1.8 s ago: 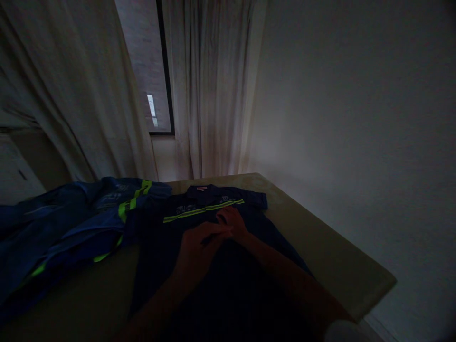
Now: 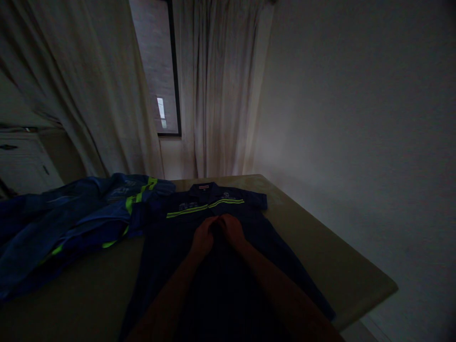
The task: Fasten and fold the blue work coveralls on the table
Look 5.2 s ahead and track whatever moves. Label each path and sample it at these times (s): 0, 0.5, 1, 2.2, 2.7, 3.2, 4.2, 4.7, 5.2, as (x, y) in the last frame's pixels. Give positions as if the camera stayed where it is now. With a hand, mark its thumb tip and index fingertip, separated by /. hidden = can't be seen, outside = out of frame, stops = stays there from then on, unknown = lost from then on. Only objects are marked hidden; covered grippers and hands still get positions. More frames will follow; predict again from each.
left hand: (208, 229)/(219, 217) (207, 228)/(215, 216) (209, 228)/(217, 215) (216, 238)/(217, 244) (220, 235)/(216, 243) (227, 247)/(224, 260) (236, 254)/(242, 255) (247, 308)/(246, 267) (155, 223)/(149, 215)
right hand: (217, 219)/(217, 223) (216, 225)/(213, 225) (217, 219)/(216, 221) (222, 247)/(220, 248) (222, 245)/(225, 243) (234, 264)/(236, 259) (246, 261)/(246, 261) (247, 260)/(242, 254) (228, 309)/(221, 268)

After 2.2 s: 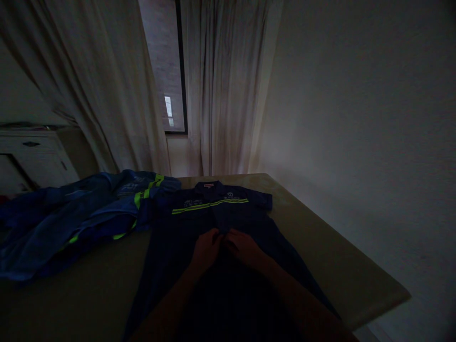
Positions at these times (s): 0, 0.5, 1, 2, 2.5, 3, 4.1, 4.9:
navy short-sleeved work shirt with thin neon stripes: (222, 249) (222, 249) (221, 246) (222, 246) (219, 245) (217, 244) (217, 239) (213, 243)
left hand: (220, 236)/(220, 242) (223, 233)/(220, 241) (230, 245)/(227, 258) (239, 253)/(245, 254) (249, 306)/(249, 267) (161, 219)/(155, 211) (204, 242)/(204, 227) (208, 244)/(209, 239)
right hand: (225, 245)/(223, 246) (225, 243)/(228, 242) (237, 263)/(239, 258) (248, 260)/(249, 261) (249, 259)/(245, 254) (230, 305)/(224, 265) (213, 296)/(213, 253) (221, 225)/(218, 217)

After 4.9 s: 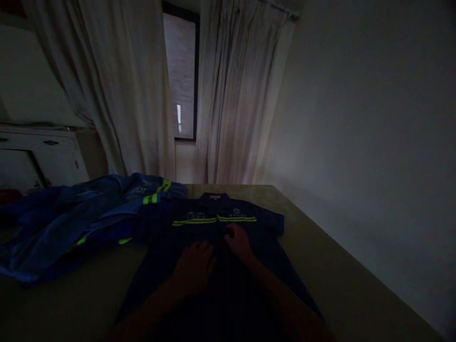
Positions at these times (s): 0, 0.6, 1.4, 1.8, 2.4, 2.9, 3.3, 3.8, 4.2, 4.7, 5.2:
navy short-sleeved work shirt with thin neon stripes: (218, 256) (219, 263) (218, 265) stops
left hand: (213, 257)/(215, 251) (219, 244)/(218, 245) (217, 246)/(221, 249) (218, 246)/(221, 250) (215, 247)/(219, 250) (214, 249)/(220, 250) (217, 247)/(220, 239) (216, 249)/(219, 247) stops
right hand: (227, 237)/(224, 228) (224, 251)/(223, 247) (224, 247)/(222, 245) (225, 245)/(222, 246) (222, 247)/(222, 247) (224, 250)/(222, 247) (221, 251)/(221, 248) (221, 251)/(221, 248) (221, 251)/(221, 245) (220, 248)/(221, 248) (222, 243)/(221, 245)

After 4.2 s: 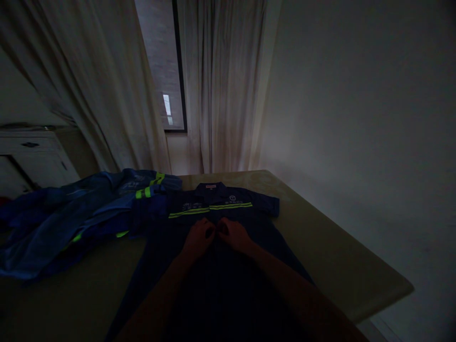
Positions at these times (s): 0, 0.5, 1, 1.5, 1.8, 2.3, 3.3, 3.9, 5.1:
left hand: (213, 231)/(216, 232) (213, 232)/(214, 232) (214, 232)/(216, 233) (214, 231)/(216, 228) (214, 231)/(215, 230) (216, 232)/(215, 220) (218, 250)/(221, 246) (212, 245)/(217, 247) (215, 246)/(216, 246)
right hand: (218, 234)/(218, 228) (217, 231)/(217, 231) (219, 227)/(218, 228) (218, 226)/(218, 227) (218, 226)/(218, 227) (219, 225)/(216, 219) (226, 237)/(224, 238) (225, 239)/(220, 242) (219, 239)/(218, 242)

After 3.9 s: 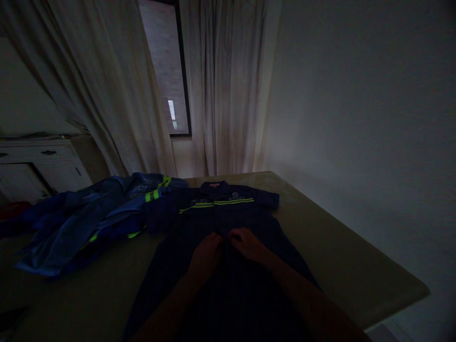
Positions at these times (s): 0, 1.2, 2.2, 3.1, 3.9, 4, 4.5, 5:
left hand: (219, 246)/(224, 248) (221, 247)/(222, 247) (231, 289)/(234, 281) (228, 294)/(229, 292) (226, 296)/(228, 297) (230, 294)/(228, 293) (225, 294)/(229, 288) (232, 290)/(235, 283)
right hand: (231, 240)/(226, 243) (225, 240)/(224, 243) (240, 270)/(245, 280) (239, 284)/(241, 288) (241, 294)/(238, 290) (240, 293)/(238, 289) (237, 289)/(236, 290) (235, 284)/(238, 287)

